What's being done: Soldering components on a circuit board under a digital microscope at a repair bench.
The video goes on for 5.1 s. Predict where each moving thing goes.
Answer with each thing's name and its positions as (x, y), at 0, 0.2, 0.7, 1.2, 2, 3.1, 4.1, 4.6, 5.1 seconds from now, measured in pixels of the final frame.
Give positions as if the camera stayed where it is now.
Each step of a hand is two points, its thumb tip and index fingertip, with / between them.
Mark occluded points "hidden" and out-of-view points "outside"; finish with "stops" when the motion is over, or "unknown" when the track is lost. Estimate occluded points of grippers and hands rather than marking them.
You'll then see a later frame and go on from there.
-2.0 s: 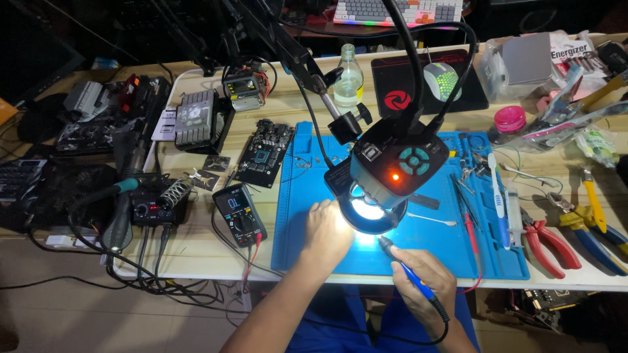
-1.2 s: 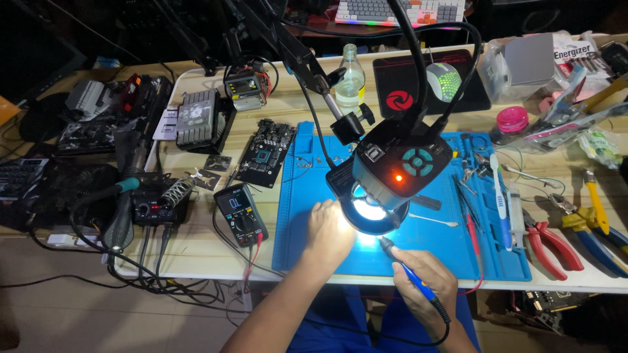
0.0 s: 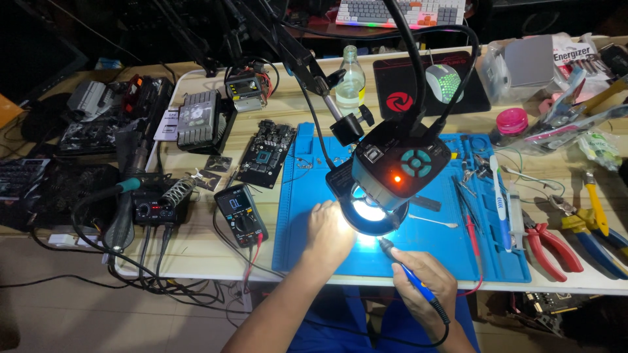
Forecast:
silver tweezers: hidden hidden hidden hidden hidden hidden (331, 209) (318, 195) (326, 210)
left hand: (342, 221)/(348, 222) (343, 221)/(348, 222) (346, 218)/(349, 221) (346, 219)/(350, 221) (342, 221)/(347, 222) (331, 203)/(329, 210) (329, 220)/(323, 216) (325, 216)/(317, 205) (339, 217)/(338, 211)

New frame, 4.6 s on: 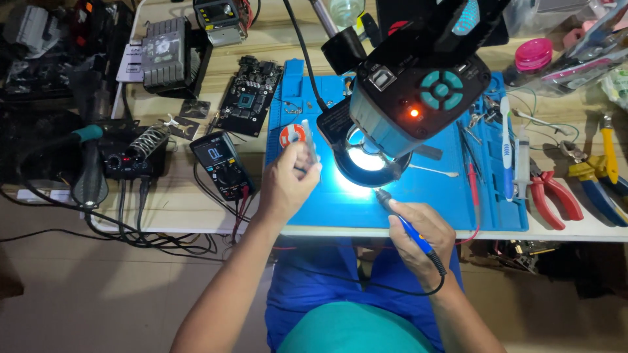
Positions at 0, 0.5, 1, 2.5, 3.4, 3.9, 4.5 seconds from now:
silver tweezers: (310, 142) (319, 159) (323, 157) (328, 160) stops
left hand: (319, 166)/(310, 153) (334, 167)/(333, 160) stops

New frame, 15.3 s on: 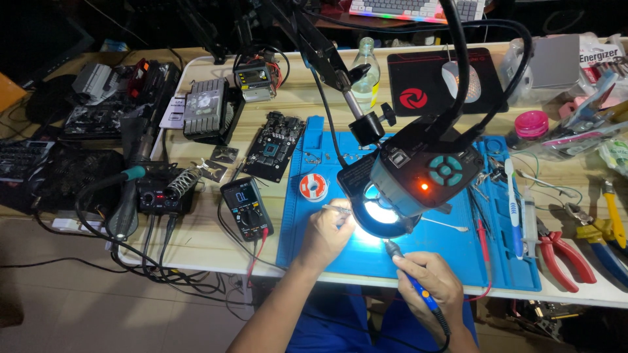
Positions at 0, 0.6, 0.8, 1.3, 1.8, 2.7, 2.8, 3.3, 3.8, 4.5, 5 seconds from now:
blue soldering iron: (411, 277) (412, 277) (415, 277) (459, 286) (445, 285) (449, 282) (445, 281) (433, 269) (425, 264) stops
right hand: (400, 270)/(393, 258) (401, 271)/(398, 258) (403, 272)/(402, 257) (450, 284)/(457, 270) (436, 277)/(439, 267) (439, 272)/(439, 256) (431, 270)/(433, 253) (419, 257)/(416, 246) (412, 258)/(411, 245) stops

